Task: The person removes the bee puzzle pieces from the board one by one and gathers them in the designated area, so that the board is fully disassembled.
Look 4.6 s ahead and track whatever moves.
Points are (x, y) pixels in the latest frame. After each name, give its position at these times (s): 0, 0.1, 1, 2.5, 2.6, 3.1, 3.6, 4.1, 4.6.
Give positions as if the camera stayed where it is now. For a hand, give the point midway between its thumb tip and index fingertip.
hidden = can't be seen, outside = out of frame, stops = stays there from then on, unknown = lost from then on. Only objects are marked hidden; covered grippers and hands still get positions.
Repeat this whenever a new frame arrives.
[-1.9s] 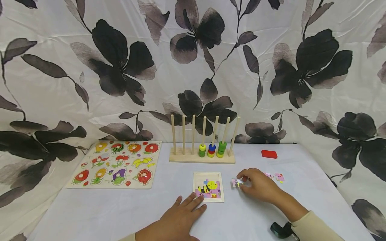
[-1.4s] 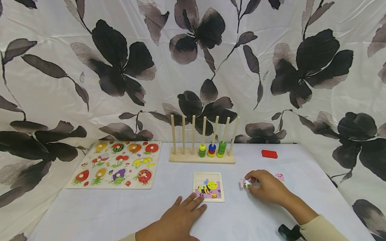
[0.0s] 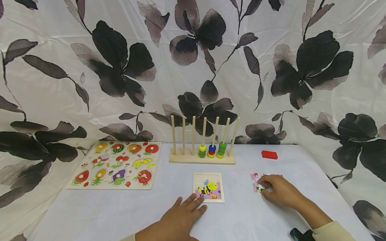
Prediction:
right hand: (253, 188) (253, 188) (245, 185) (205, 185) (204, 185) (202, 186) (202, 186) stops

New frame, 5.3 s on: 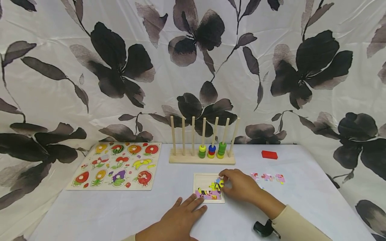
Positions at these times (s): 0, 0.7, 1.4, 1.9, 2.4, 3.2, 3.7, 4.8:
puzzle piece with blue wings and bee stripes: (219, 183) (232, 184) (245, 185) (254, 186) (261, 187) (272, 190) (271, 190) hidden
right hand: (215, 182) (229, 182) (242, 183) (250, 183) (258, 184) (267, 188) (267, 188) (247, 182)

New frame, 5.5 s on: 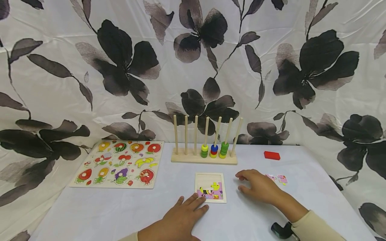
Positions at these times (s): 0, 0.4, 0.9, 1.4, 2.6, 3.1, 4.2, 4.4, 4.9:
puzzle piece with yellow bee face: (217, 186) (217, 186) (217, 186) (217, 186) (217, 186) (218, 186) (238, 186) (242, 186) (254, 186)
right hand: (232, 182) (223, 183) (216, 185) (214, 186) (213, 187) (214, 186) (234, 187) (238, 186) (249, 187)

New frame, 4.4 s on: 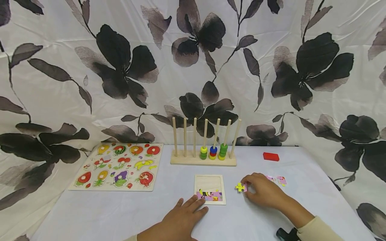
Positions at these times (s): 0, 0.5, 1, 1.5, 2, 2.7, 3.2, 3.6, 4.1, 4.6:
puzzle piece with yellow bee face: (241, 187) (253, 188) (264, 187) (273, 187) (280, 188) (286, 192) (285, 192) (285, 192) hidden hidden
right hand: (237, 188) (248, 188) (259, 188) (268, 187) (275, 188) (281, 191) (279, 191) (280, 191) (265, 187) (238, 185)

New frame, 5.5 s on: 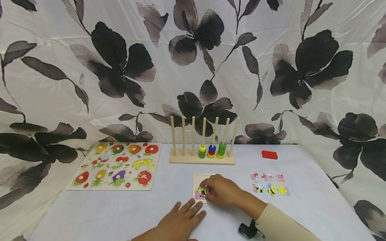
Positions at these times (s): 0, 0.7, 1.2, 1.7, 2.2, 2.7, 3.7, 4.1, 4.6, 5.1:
purple corner puzzle piece with bee's tail: (200, 194) (200, 194) (200, 194) (199, 194) (199, 194) (201, 192) (224, 191) (232, 192) (241, 196) (251, 197)
right hand: (199, 190) (198, 191) (197, 191) (196, 191) (196, 194) (199, 192) (222, 192) (230, 193) (240, 196) (249, 198)

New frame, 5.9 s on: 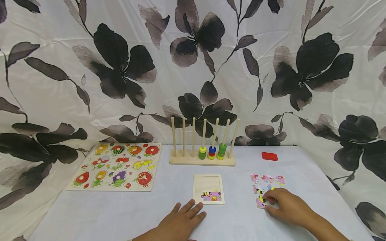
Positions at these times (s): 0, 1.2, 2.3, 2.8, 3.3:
right hand: (258, 204) (233, 196) (207, 195) stops

